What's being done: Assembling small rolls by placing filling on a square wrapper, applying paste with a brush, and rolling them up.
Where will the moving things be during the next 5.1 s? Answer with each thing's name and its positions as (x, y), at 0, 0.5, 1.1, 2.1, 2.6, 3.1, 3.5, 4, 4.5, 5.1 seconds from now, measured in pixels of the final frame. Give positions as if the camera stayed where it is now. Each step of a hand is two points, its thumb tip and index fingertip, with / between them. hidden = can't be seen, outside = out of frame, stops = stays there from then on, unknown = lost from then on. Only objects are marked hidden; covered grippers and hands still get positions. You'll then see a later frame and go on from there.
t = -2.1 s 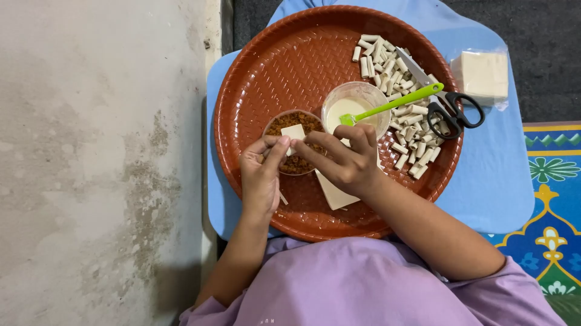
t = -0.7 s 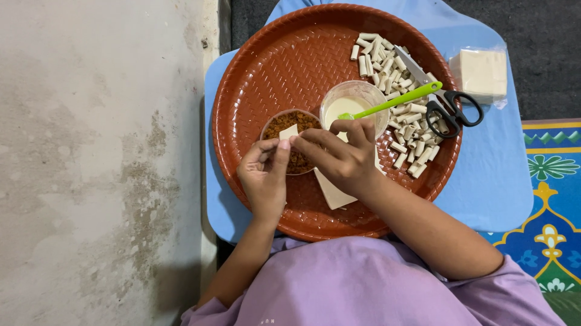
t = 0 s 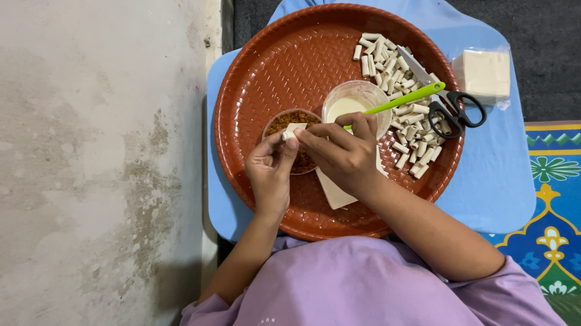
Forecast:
small white pastry wrapper: (294, 131) (299, 125) (328, 125) (303, 128) (304, 132) (315, 125) (328, 129) (324, 128) (326, 119) (330, 114)
green silicone brush: (395, 103) (395, 103) (384, 115) (393, 112) (393, 112) (393, 112) (383, 117) (408, 115) (424, 111) (430, 112)
left hand: (295, 141)/(292, 133) (298, 130)/(303, 123) (328, 128)/(325, 115) (311, 135)/(284, 104) (307, 140)/(283, 106) (318, 124)/(293, 100) (333, 132)/(323, 127) (332, 128)/(321, 132) (331, 121)/(323, 120) (333, 116)/(323, 106)
right hand: (303, 133)/(300, 133) (414, 104)/(495, 73) (392, 105)/(390, 99) (301, 132)/(304, 114) (304, 128)/(303, 123) (422, 106)/(509, 83) (387, 113)/(378, 110) (422, 112)/(412, 111) (451, 110)/(443, 106) (463, 112)/(455, 107)

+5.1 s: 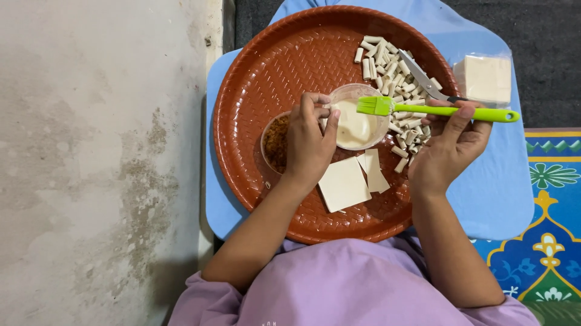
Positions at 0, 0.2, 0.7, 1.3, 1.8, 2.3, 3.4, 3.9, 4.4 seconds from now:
small white pastry wrapper: (333, 110) (342, 112) (341, 113) (344, 116) (339, 113) (342, 113) (342, 113) (347, 112) (348, 114)
green silicone brush: (437, 110) (429, 113) (425, 113) (429, 113) (429, 114) (427, 113) (399, 105) stops
left hand: (336, 113)/(326, 102) (337, 114)/(327, 99) (339, 117)/(329, 98) (339, 119)/(330, 99) (336, 115)/(327, 99) (339, 117)/(329, 99) (348, 115)/(327, 87) (355, 120)/(349, 107) (356, 121)/(349, 118)
right hand: (470, 111)/(461, 106) (461, 114)/(454, 108) (453, 110)/(449, 106) (462, 112)/(455, 106) (458, 109)/(453, 107) (456, 110)/(451, 106) (390, 112)/(419, 99) (345, 132)/(358, 110) (352, 122)/(359, 111)

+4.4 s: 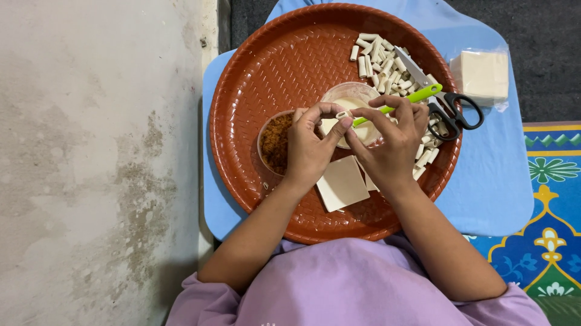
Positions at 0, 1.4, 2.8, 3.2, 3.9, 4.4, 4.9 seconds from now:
small white pastry wrapper: (343, 116) (346, 122) (347, 124) (348, 126) (349, 126) (348, 125) (444, 119)
left hand: (351, 122)/(344, 119) (347, 126)/(343, 122) (346, 127)/(341, 122) (347, 126)/(340, 121) (344, 120)/(339, 118) (345, 123)/(336, 119) (309, 131)/(306, 117)
right hand: (347, 124)/(353, 113) (348, 124)/(356, 118) (348, 126)/(356, 120) (351, 125)/(357, 121) (349, 126)/(355, 121) (351, 125)/(359, 121) (445, 126)/(460, 124)

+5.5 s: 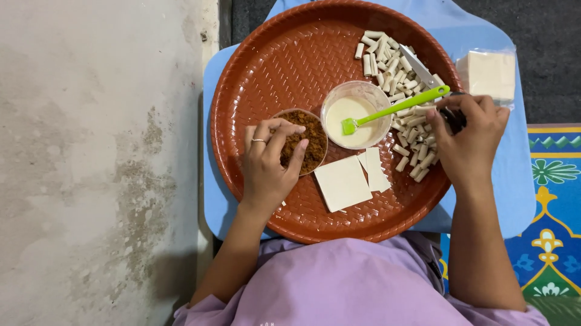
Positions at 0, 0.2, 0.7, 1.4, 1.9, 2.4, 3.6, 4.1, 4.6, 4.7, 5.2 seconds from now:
small white pastry wrapper: (376, 169) (376, 169) (376, 169) (374, 171) (376, 175) (376, 177) (267, 129) (272, 128) (274, 129) (274, 129) (286, 128)
left hand: (305, 142)/(301, 130) (300, 137)/(296, 127) (296, 136)/(293, 126) (313, 148)/(310, 146) (314, 149)/(311, 146) (314, 150)/(312, 147) (269, 145)/(281, 142) (276, 139)/(278, 148) (278, 140)/(279, 141) (279, 139)/(279, 138) (292, 138)/(292, 133)
right hand: (430, 115)/(440, 107) (426, 109)/(440, 93) (444, 100)/(451, 86) (376, 170)/(379, 152) (379, 176)/(383, 160) (379, 178)/(378, 158) (326, 147)/(326, 140) (313, 144)/(313, 134) (309, 146)/(315, 140) (309, 144)/(315, 139) (306, 141)/(310, 136)

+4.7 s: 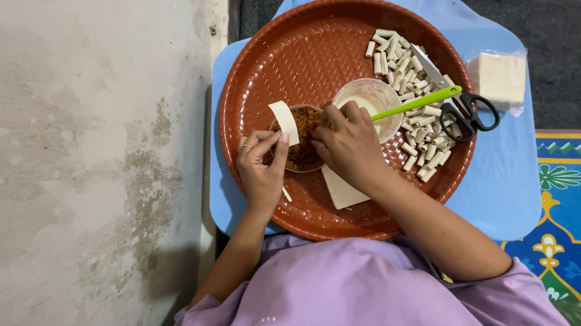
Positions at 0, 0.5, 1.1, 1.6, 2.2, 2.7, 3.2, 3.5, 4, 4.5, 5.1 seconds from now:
small white pastry wrapper: (286, 123) (298, 123) (303, 127) (305, 129) (302, 132) (291, 131) stops
left hand: (288, 134)/(287, 133) (301, 134)/(301, 128) (306, 142)/(308, 144) (307, 144)/(307, 143) (303, 141)/(302, 139) (292, 140)/(289, 140) (291, 141)/(289, 142) (300, 143)/(298, 141) (304, 145)/(301, 141) (301, 144)/(298, 142) (297, 142)/(296, 139)
right hand: (316, 141)/(322, 136) (315, 137)/(319, 132) (318, 128)/(319, 138) (315, 135)/(319, 136) (321, 131)/(324, 129) (320, 150)/(321, 156) (318, 142)/(326, 142) (311, 140)/(314, 135) (314, 140)/(312, 138) (312, 141)/(316, 133) (316, 136)/(313, 132)

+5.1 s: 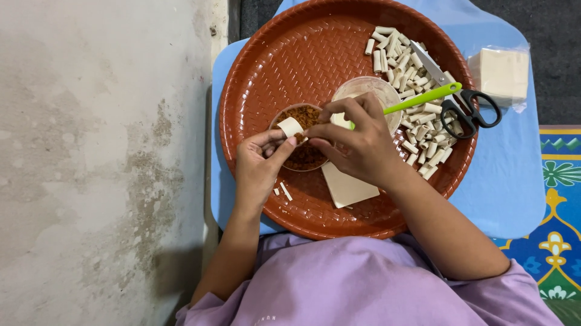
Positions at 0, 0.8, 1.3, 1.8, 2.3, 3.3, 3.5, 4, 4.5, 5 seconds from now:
left hand: (295, 141)/(294, 138) (301, 142)/(299, 138) (302, 142)/(299, 138) (303, 149)/(300, 146) (307, 150)/(301, 145) (299, 141)/(301, 141) (299, 140)/(300, 144) (299, 140)/(305, 146) (301, 143)/(302, 147) (297, 138)/(305, 145)
right hand: (314, 135)/(310, 131) (309, 135)/(315, 141) (312, 133)/(317, 143) (313, 138)/(314, 136) stops

